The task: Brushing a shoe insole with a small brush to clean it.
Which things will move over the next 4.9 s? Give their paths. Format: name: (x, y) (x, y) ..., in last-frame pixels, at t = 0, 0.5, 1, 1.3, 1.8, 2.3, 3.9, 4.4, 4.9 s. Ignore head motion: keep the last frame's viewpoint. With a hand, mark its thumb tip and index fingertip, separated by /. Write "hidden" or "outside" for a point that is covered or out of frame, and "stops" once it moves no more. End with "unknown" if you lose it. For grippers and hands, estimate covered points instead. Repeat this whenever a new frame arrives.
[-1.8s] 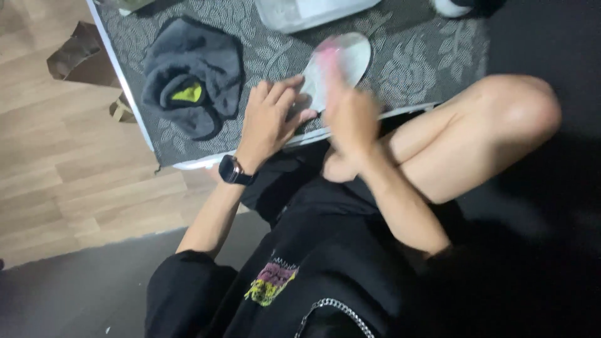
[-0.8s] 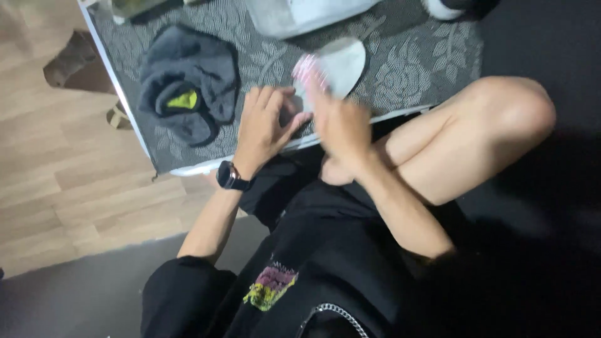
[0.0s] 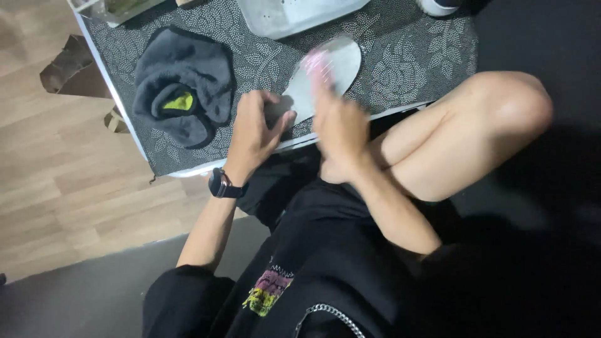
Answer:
pink scrub brush: (321, 75) (357, 60) (362, 63) (369, 53) (322, 92) (362, 47) outside (296, 4) outside
left hand: (291, 113)/(277, 98) (292, 116)/(280, 97) (294, 113)/(282, 96) (295, 116)/(284, 99) (296, 114)/(283, 102) (299, 117)/(287, 107) (290, 106)/(286, 95) (288, 101)/(288, 91) (287, 104)/(286, 97)
right hand: (331, 89)/(332, 60) (350, 88)/(354, 55) (355, 91)/(368, 57) (360, 83)/(372, 44) (337, 108)/(331, 71) (357, 73)/(360, 38) outside (304, 0)/(320, 1) outside

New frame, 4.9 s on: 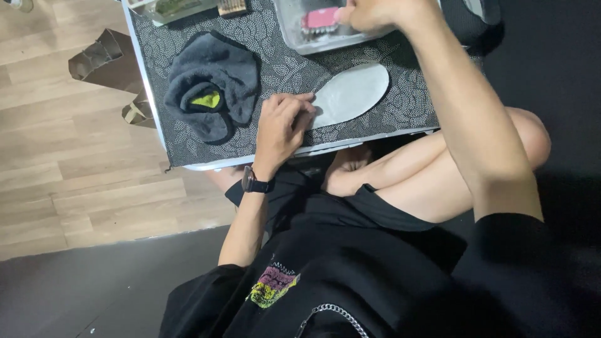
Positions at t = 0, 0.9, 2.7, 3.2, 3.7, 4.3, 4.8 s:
pink scrub brush: (328, 19) (333, 20) hidden hidden hidden (358, 104) (343, 97)
left hand: (311, 117)/(312, 110) (311, 117)/(309, 111) (312, 110)/(312, 110) (313, 111)/(313, 110) (316, 113)/(314, 107) (324, 119)/(319, 97) (317, 107)/(315, 95)

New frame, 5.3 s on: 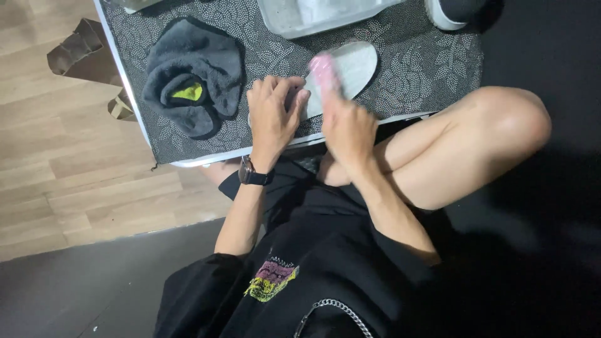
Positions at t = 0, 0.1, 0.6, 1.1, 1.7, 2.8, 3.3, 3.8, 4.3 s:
pink scrub brush: (327, 78) (338, 81) (338, 78) (374, 62) (368, 84) (365, 58) (326, 107) (357, 59) (350, 99)
left hand: (307, 91)/(302, 81) (306, 93)/(302, 82) (306, 92)/(300, 81) (302, 101)/(300, 79) (295, 102)/(286, 78) (292, 102)/(295, 73) (293, 101)/(288, 81) (299, 104)/(292, 78) (296, 107)/(290, 75)
right hand: (341, 97)/(339, 68) (346, 98)/(343, 74) (348, 100)/(348, 79) (360, 92)/(360, 65) (354, 110)/(352, 85) (350, 88)/(353, 68) (336, 119)/(332, 90) (354, 89)/(353, 69) (350, 116)/(350, 83)

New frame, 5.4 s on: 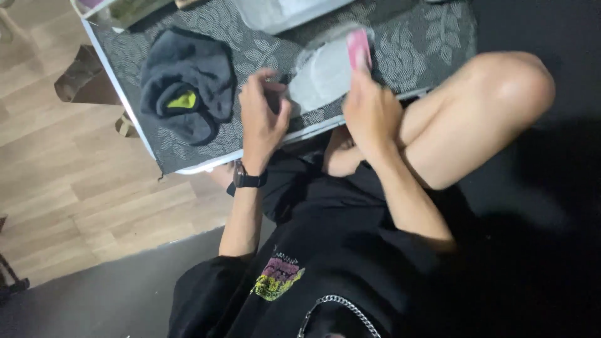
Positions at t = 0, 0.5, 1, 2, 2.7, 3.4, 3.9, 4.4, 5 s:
pink scrub brush: (360, 55) (306, 102) (327, 68) (312, 81) (319, 99) (339, 65) (326, 71) (345, 62) (329, 57)
light grey shoe insole: (311, 84) (309, 81) (312, 84) (310, 85) (326, 77) (346, 57) (347, 52) (339, 51) (336, 46)
left hand: (284, 106)/(273, 78) (280, 98)/(262, 61) (280, 103)/(265, 66) (274, 102)/(267, 66) (283, 111)/(277, 89) (292, 93)/(287, 87) (289, 102)/(269, 80) (276, 94)/(271, 95) (269, 94)/(270, 89)
right hand: (347, 95)/(348, 63) (323, 119)/(316, 95) (328, 103)/(331, 72) (332, 108)/(327, 67) (326, 120)/(323, 91) (342, 85)/(349, 64) (327, 91)/(334, 60) (337, 75)/(351, 50) (321, 79)/(331, 52)

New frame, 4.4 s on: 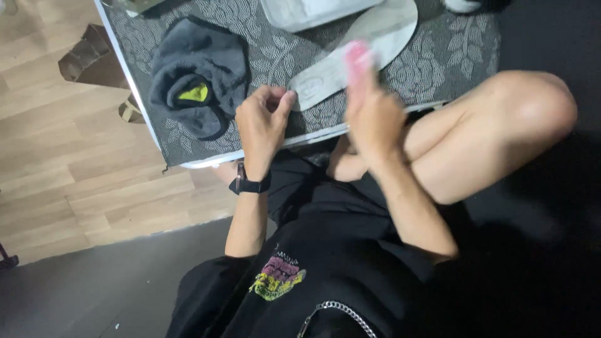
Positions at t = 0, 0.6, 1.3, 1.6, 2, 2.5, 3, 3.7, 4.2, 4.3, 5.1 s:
pink scrub brush: (360, 68) (344, 61) (304, 92) (304, 91) (326, 70) (296, 99) (333, 85) (341, 93) (303, 106) (330, 100) (424, 127)
light grey shoe insole: (355, 56) (353, 51) (348, 54) (352, 55) (348, 56) (352, 61) (355, 62) (352, 66) (356, 65) (355, 58) (375, 71)
left hand: (288, 96)/(283, 95) (282, 95)/(282, 90) (285, 100)/(281, 91) (283, 101)/(282, 91) (279, 104)/(278, 96) (278, 102)/(268, 103) (283, 105)/(274, 74) (282, 107)/(278, 67) (282, 108)/(279, 67) (280, 108)/(278, 66) (365, 81)/(367, 68)
right hand: (350, 80)/(367, 56) (335, 82)/(346, 56) (314, 102)/(323, 74) (313, 102)/(319, 75) (327, 87)/(332, 61) (309, 101)/(314, 79) (330, 103)/(342, 77) (340, 104)/(349, 77) (324, 114)/(332, 84) (326, 120)/(333, 91) (412, 145)/(432, 118)

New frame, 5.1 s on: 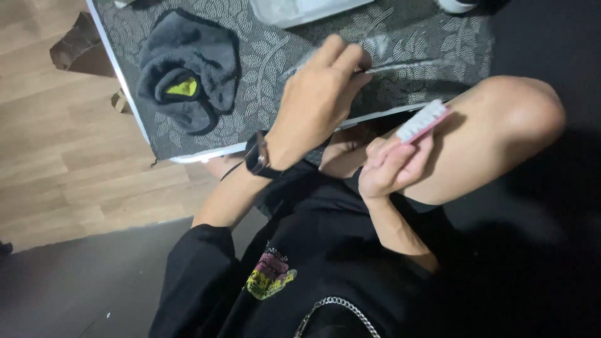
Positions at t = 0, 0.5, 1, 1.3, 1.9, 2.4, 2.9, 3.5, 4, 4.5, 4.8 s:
pink scrub brush: (419, 126) (359, 75) (319, 77) (321, 74) (323, 77) (361, 33) (348, 68) (324, 76) (340, 44) (309, 76) (328, 69)
light grey shoe insole: (370, 68) (297, 78) (311, 66) (305, 70) (302, 77) (308, 70) (306, 81) stops
left hand: (360, 78)/(361, 64) (298, 94)/(303, 98) (295, 90)/(275, 68) (284, 89)/(271, 77) (272, 93)/(271, 67) (306, 85)/(302, 47) (301, 90)/(303, 51) (299, 97)/(300, 53) (305, 95)/(285, 72) (286, 90)/(289, 68) (287, 89)/(285, 74)
right hand: (406, 144)/(427, 117) (368, 98)/(380, 72) (318, 94)/(321, 67) (322, 85)/(326, 66) (332, 86)/(344, 57) (352, 60)/(363, 39) (352, 75)/(366, 48) (335, 90)/(343, 58) (340, 60)/(350, 37) (330, 88)/(337, 54) (335, 82)/(341, 52)

